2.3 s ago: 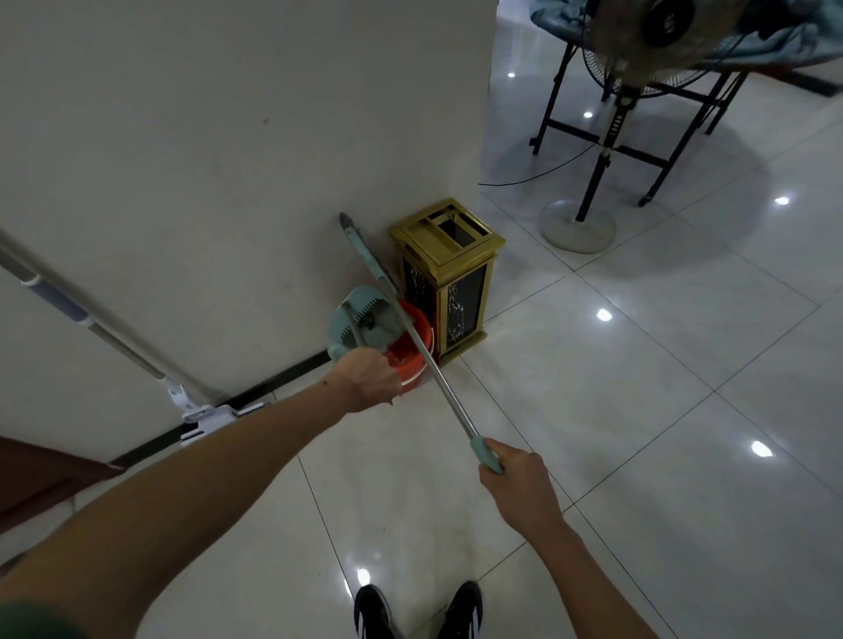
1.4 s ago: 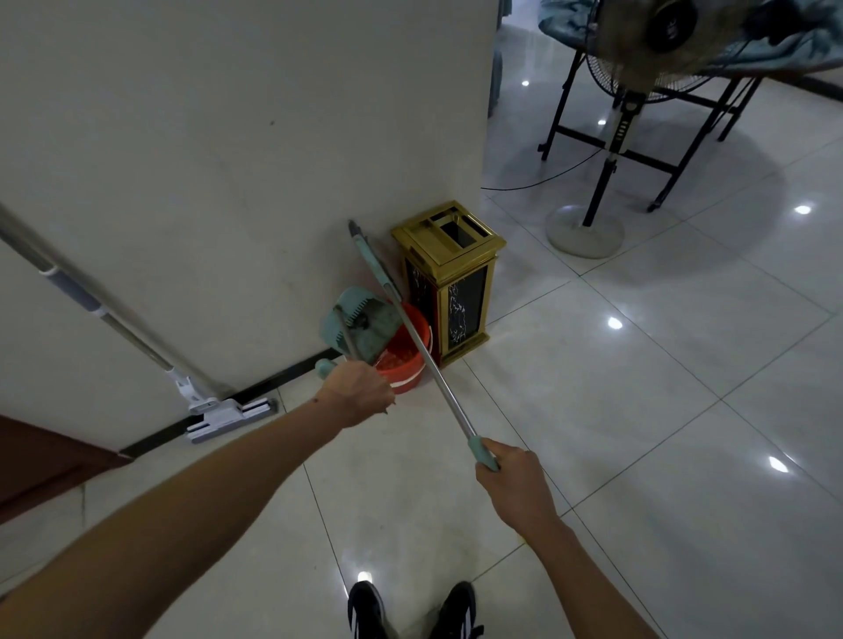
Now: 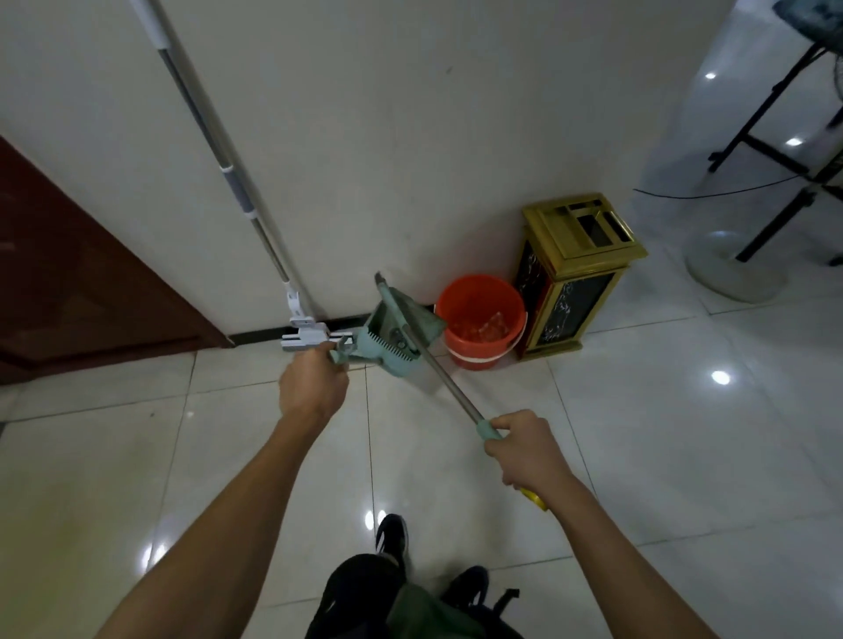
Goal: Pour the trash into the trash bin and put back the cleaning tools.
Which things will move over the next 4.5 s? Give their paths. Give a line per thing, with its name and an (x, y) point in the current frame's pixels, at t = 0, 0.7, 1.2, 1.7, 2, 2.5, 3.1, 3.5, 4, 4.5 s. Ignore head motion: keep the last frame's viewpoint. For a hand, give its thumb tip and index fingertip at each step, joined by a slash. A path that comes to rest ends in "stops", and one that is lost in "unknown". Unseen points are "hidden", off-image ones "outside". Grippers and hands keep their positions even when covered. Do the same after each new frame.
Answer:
teal long-handled dustpan: (391, 337) (365, 335) (377, 337) (379, 325) (371, 325) (376, 333) (389, 331) stops
teal broom with yellow tip: (445, 378) (399, 345) (399, 310) (390, 273) (369, 253) (367, 259) (377, 270) (374, 266) (376, 278) (383, 297)
left hand: (335, 366)/(339, 362) (297, 332)/(299, 331) (326, 303)/(330, 302) (340, 266)/(342, 264) (326, 268)/(327, 267) (321, 275)/(322, 273) (349, 276)/(353, 270) (363, 272)/(360, 268) (369, 278)/(370, 263) (373, 285)/(381, 273)
right hand: (492, 445)/(485, 427) (424, 356)/(425, 348) (413, 298)/(414, 292) (394, 239)/(394, 241) (365, 214)/(365, 207) (358, 218)/(359, 218) (361, 234)/(361, 236) (362, 226)/(356, 222) (361, 237)/(363, 244) (362, 241)/(370, 251)

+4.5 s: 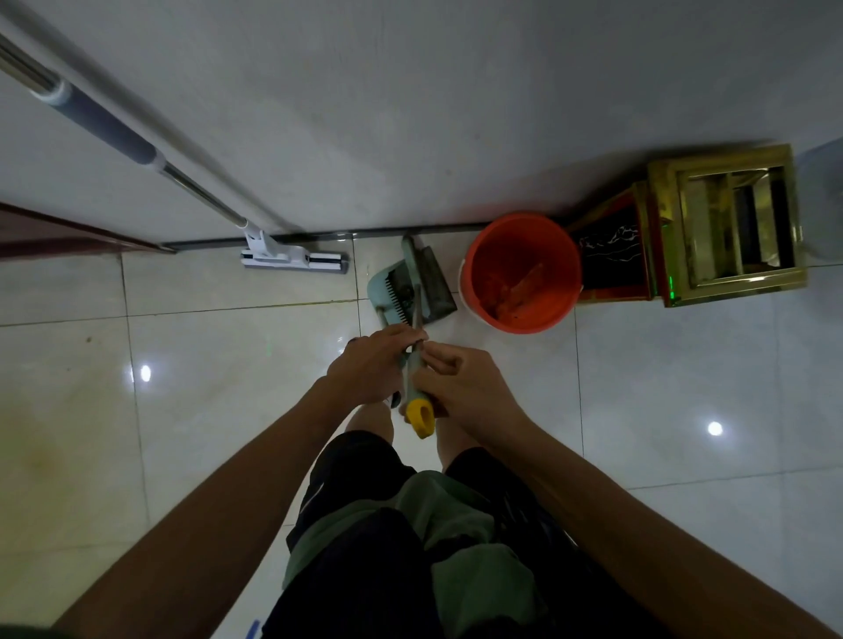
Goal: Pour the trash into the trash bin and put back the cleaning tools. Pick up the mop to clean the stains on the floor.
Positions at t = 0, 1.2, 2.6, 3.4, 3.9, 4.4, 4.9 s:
teal broom with yellow tip: (415, 340) (410, 336) (394, 291) (406, 298) stops
white sponge mop with steel pole: (108, 126) (108, 126) (108, 126) (108, 126) (74, 60) (94, 226) (46, 511)
left hand: (410, 368)/(423, 335) (419, 380)/(419, 346) (402, 313)/(387, 301) (84, 176)/(46, 152) (48, 83)/(37, 53) (70, 256)/(71, 238) (43, 572)/(56, 569)
right hand: (414, 371)/(423, 371) (462, 356)/(454, 342) (477, 300)/(479, 316) (175, 124)/(169, 101) outside outside outside

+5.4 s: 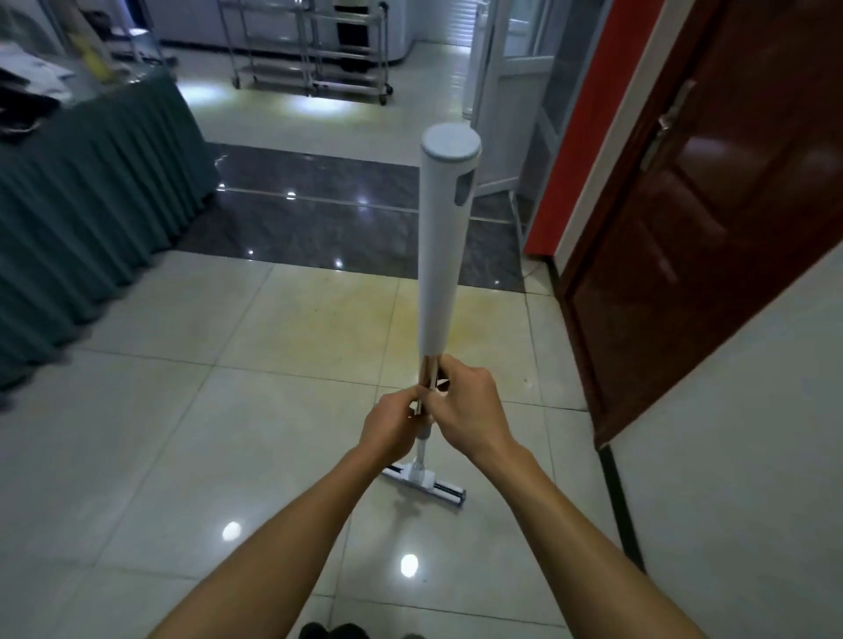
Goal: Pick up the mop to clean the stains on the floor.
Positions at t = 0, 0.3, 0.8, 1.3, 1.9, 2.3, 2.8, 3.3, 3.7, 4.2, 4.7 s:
white sponge mop with steel pole: (425, 402) (314, 403) (292, 490) (370, 582) (395, 614) (354, 560) (292, 473) (290, 396) (278, 356) (248, 317) (256, 280)
left hand: (425, 414)/(434, 413) (311, 407)/(313, 408) (285, 498)/(298, 487) (371, 602)/(375, 568) (397, 590)/(392, 597) (356, 543)/(351, 547) (292, 453)/(286, 462) (297, 378)/(291, 388) (284, 339)/(279, 344) (250, 300)/(247, 307) (259, 263)/(254, 264)
right hand: (420, 387)/(421, 376) (286, 397)/(291, 387) (285, 503)/(271, 496) outside/(418, 604) outside (398, 617)/(402, 614) (319, 509)/(324, 512) (328, 413)/(327, 411) (308, 355)/(309, 355) (253, 306)/(256, 306) (262, 261)/(263, 264)

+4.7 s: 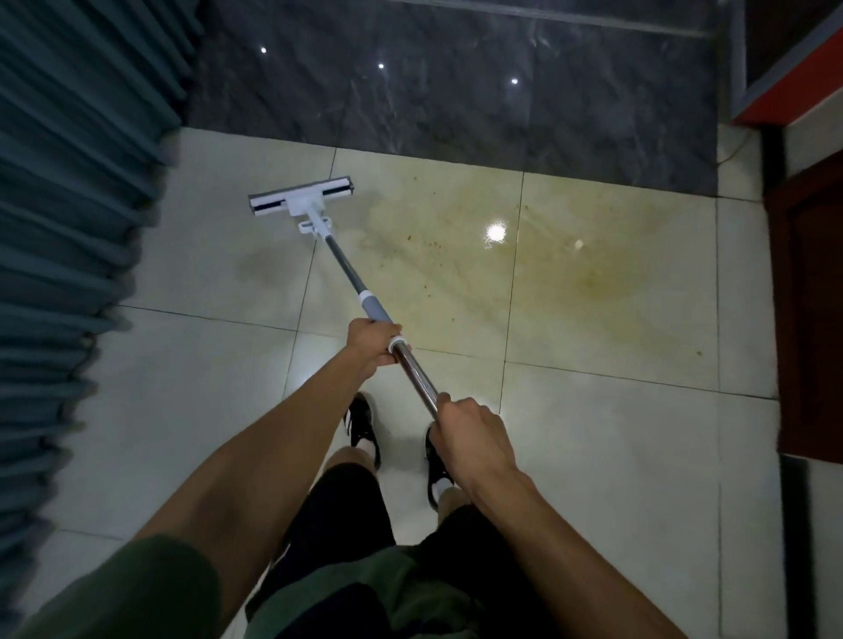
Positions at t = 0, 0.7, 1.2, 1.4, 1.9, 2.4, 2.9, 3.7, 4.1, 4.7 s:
white sponge mop with steel pole: (390, 335) (356, 222) (361, 263) (365, 300) (375, 367) (354, 246) (363, 216) (408, 377) (411, 394) (416, 262)
left hand: (403, 331)/(395, 333) (366, 234)/(366, 234) (375, 271)/(370, 268) (377, 304)/(370, 299) (385, 371)/(380, 365) (365, 264)/(361, 258) (376, 235)/(372, 227) (417, 387)/(411, 373) (421, 402)/(411, 377) (423, 281)/(416, 263)
right hand: (451, 417)/(446, 409) (358, 275)/(369, 259) (357, 320)/(374, 303) (361, 366)/(370, 348) (372, 455)/(383, 425) (340, 304)/(352, 298) (354, 275)/(362, 262) (397, 476)/(399, 453) (397, 497)/(402, 472) (401, 329)/(412, 313)

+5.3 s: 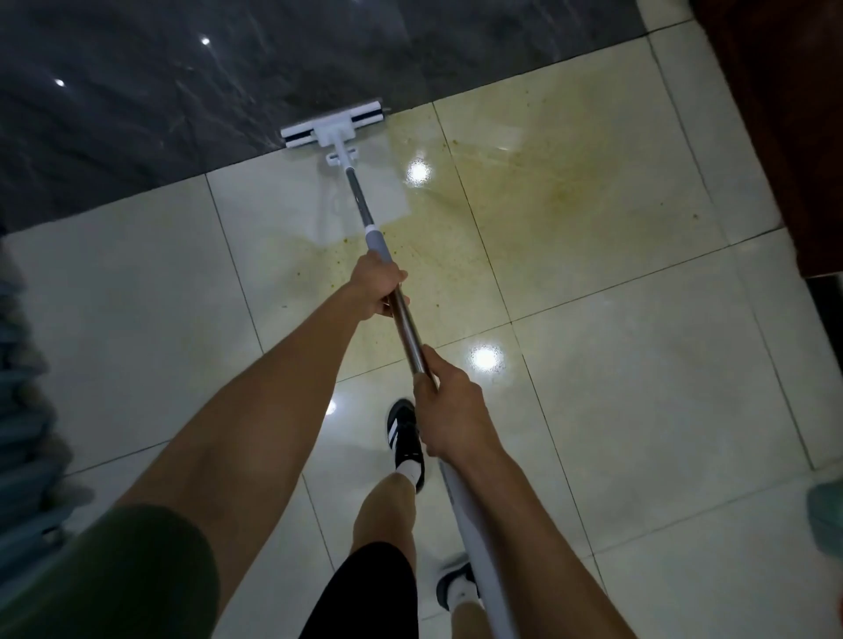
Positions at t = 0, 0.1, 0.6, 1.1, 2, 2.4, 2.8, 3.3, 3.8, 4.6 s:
white sponge mop with steel pole: (386, 266) (393, 282) (504, 462) (508, 435) (451, 212) (510, 329) (596, 457) (597, 388) (552, 160) (610, 230)
left hand: (403, 273)/(391, 265) (410, 288)/(399, 282) (509, 449)/(486, 424) (507, 419)/(488, 411) (459, 228)/(446, 227) (513, 334)/(497, 327) (584, 444)/(567, 432) (583, 386)/(569, 382) (545, 182)/(530, 180) (599, 252)/(581, 246)
right hand: (422, 370)/(416, 343) (434, 391)/(427, 360) (569, 631)/(548, 590) (573, 591)/(554, 547) (488, 304)/(484, 286) (554, 454)/(547, 420) (661, 621)/(639, 579) (650, 526)/(638, 483) (588, 240)/(585, 222) (656, 332)/(646, 307)

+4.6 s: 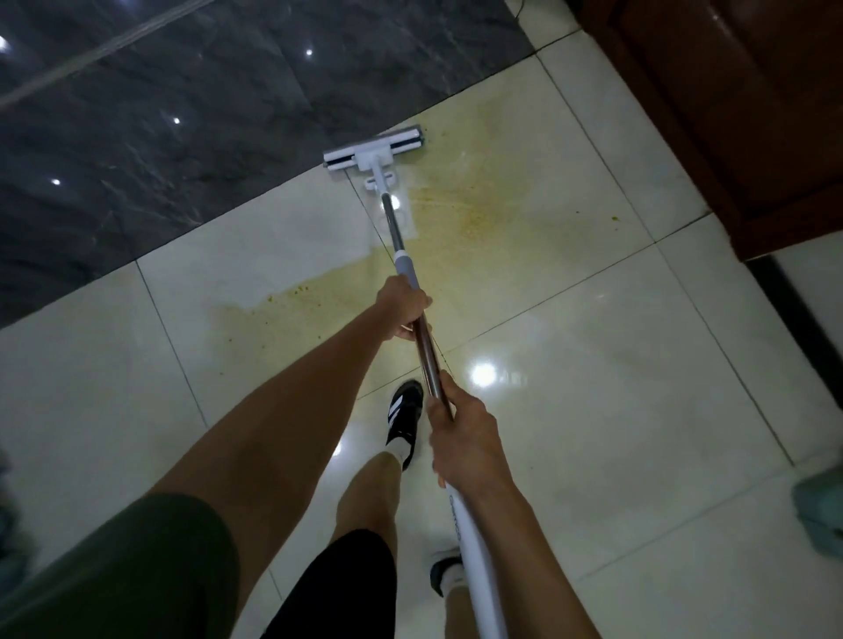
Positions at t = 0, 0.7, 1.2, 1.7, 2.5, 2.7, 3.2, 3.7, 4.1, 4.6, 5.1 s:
white sponge mop with steel pole: (411, 287) (527, 485) (504, 335) (473, 147) (576, 367) (614, 440) (632, 448) (587, 225) (563, 112) (602, 218) (691, 441)
left hand: (428, 302)/(416, 297) (526, 475)/(511, 464) (509, 342)/(496, 336) (480, 171)/(470, 169) (574, 371)/(555, 361) (603, 434)/(584, 426) (616, 443)/(598, 429) (579, 246)/(565, 241) (561, 140)/(547, 141) (597, 242)/(582, 237) (671, 440)/(654, 427)
right hand: (433, 395)/(435, 366) outside/(567, 613) (548, 457)/(544, 420) (503, 212)/(505, 199) (631, 502)/(616, 468) (679, 599)/(661, 556) (706, 619)/(683, 573) (635, 315)/(627, 291) (596, 175)/(594, 164) (648, 309)/(638, 291) (762, 603)/(738, 559)

